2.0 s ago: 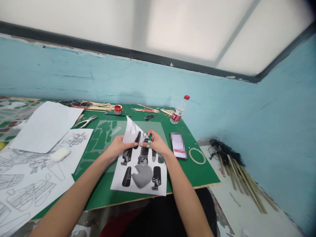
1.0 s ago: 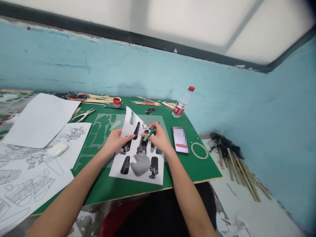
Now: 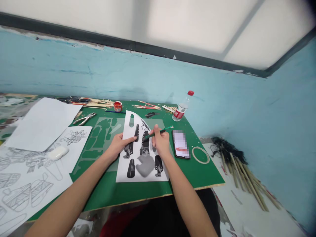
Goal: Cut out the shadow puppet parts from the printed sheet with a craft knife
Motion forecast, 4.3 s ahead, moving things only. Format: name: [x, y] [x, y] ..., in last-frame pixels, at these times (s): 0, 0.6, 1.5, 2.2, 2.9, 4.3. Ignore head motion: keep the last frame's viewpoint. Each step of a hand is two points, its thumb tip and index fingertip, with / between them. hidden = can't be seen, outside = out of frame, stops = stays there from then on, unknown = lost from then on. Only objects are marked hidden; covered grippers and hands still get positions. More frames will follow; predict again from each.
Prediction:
green craft knife: [160, 132] [152, 134] [150, 137] [154, 138] [155, 135] [156, 135]
right hand: [155, 123]/[150, 135] [146, 130]/[147, 137] [143, 135]/[143, 137] [144, 133]/[142, 140] [147, 130]/[143, 136] [147, 130]/[143, 138]

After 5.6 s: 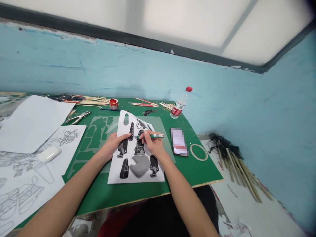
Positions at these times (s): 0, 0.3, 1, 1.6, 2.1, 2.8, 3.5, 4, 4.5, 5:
printed shadow puppet sheet: [137, 152] [136, 154] [134, 158] [132, 161] [133, 163] [132, 163] [132, 159] [132, 160] [133, 160] [135, 159]
green craft knife: [152, 136] [152, 137] [152, 135] [151, 136] [151, 134] [151, 134] [150, 134] [151, 134] [150, 135] [160, 129]
black serrated puppet piece: [131, 131] [132, 132] [133, 136] [133, 138] [134, 141] [134, 141] [131, 136] stops
right hand: [144, 130]/[139, 140] [143, 131]/[139, 140] [142, 132]/[139, 141] [140, 133]/[138, 143] [139, 133]/[138, 144] [140, 132]/[140, 144] [142, 129]/[137, 138] [142, 129]/[138, 138] [141, 130]/[136, 138] [157, 120]/[148, 130]

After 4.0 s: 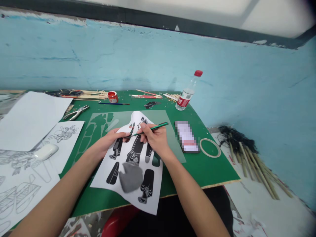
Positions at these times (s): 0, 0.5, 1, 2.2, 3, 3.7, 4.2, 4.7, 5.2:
printed shadow puppet sheet: [132, 159] [132, 158] [136, 156] [135, 145] [135, 141] [135, 136] [134, 136] [134, 135] [132, 135]
green craft knife: [152, 129] [151, 129] [162, 123] [163, 123] [161, 125] [160, 124] [160, 124] stops
black serrated puppet piece: [131, 132] [130, 132] [133, 131] [127, 123] [127, 131] [126, 133] [126, 133] [124, 130] [123, 131]
left hand: [133, 135]/[124, 138] [133, 135]/[123, 139] [134, 134]/[134, 128] [130, 128]/[122, 121] [130, 135]/[122, 131] [130, 137]/[118, 132] [132, 135]/[117, 131] [129, 132]/[119, 126] [127, 131]/[111, 127]
right hand: [141, 123]/[137, 133] [139, 125]/[135, 134] [159, 111]/[149, 125] [153, 116]/[158, 115] [144, 125]/[153, 119] [141, 128]/[151, 117] [141, 128]/[151, 117] [141, 127]/[152, 118] [141, 125]/[150, 120]

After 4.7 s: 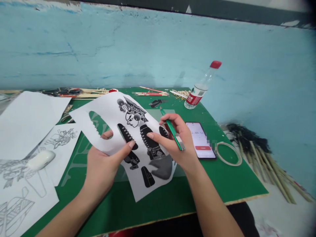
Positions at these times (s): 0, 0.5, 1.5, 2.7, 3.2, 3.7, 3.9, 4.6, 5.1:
printed shadow puppet sheet: [139, 144] [137, 144] [139, 146] [142, 143] [141, 145] [146, 149] [144, 139] [146, 154] [146, 156]
green craft knife: [172, 131] [171, 132] [171, 131] [174, 131] [172, 132] [165, 130] [164, 128] [155, 134] [157, 134]
left hand: [134, 140]/[121, 131] [131, 139]/[112, 133] [133, 141]/[111, 138] [133, 139]/[116, 134] [135, 139]/[115, 132] [134, 138]/[121, 130] [137, 137]/[127, 131] [138, 141]/[132, 131] [137, 143]/[135, 134]
right hand: [148, 134]/[161, 121] [149, 132]/[159, 124] [149, 131]/[159, 124] [152, 128]/[162, 122] [151, 127]/[160, 123] [157, 125]/[153, 127] [153, 128]/[151, 126] [144, 136]/[143, 130] [148, 134]/[145, 132]

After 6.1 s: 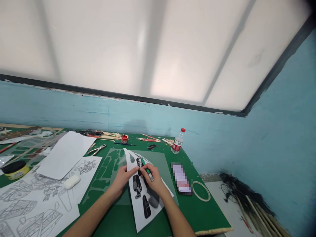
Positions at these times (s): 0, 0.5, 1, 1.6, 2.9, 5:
printed shadow puppet sheet: [144, 183] [143, 181] [144, 180] [131, 188] stops
green craft knife: [147, 169] [150, 168] [149, 169] [155, 168] [146, 168] [153, 165]
black serrated puppet piece: [139, 165] [137, 164] [141, 163] [150, 153] [131, 166] hidden
left hand: [138, 166]/[138, 169] [137, 164]/[137, 166] [135, 164]/[135, 165] [118, 156]/[115, 152] [135, 166]/[134, 162] unknown
right hand: [142, 168]/[142, 174] [145, 167]/[143, 171] [144, 168]/[143, 171] [149, 162]/[149, 164] [140, 168]/[142, 163] [149, 162]/[151, 159]

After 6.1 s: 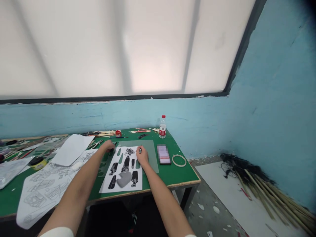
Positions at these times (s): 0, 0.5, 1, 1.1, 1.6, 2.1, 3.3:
green craft knife: [140, 149] [141, 150] [141, 150] [141, 150] [140, 152] [131, 158] [134, 157]
black serrated puppet piece: hidden hidden [116, 144] [114, 144] [129, 156] [124, 152] [126, 155]
right hand: [136, 148]/[138, 146] [137, 148]/[139, 146] [137, 147]/[139, 146] [137, 148]/[139, 146] [134, 149]/[136, 147] [127, 159]/[128, 154] [127, 159]/[128, 155]

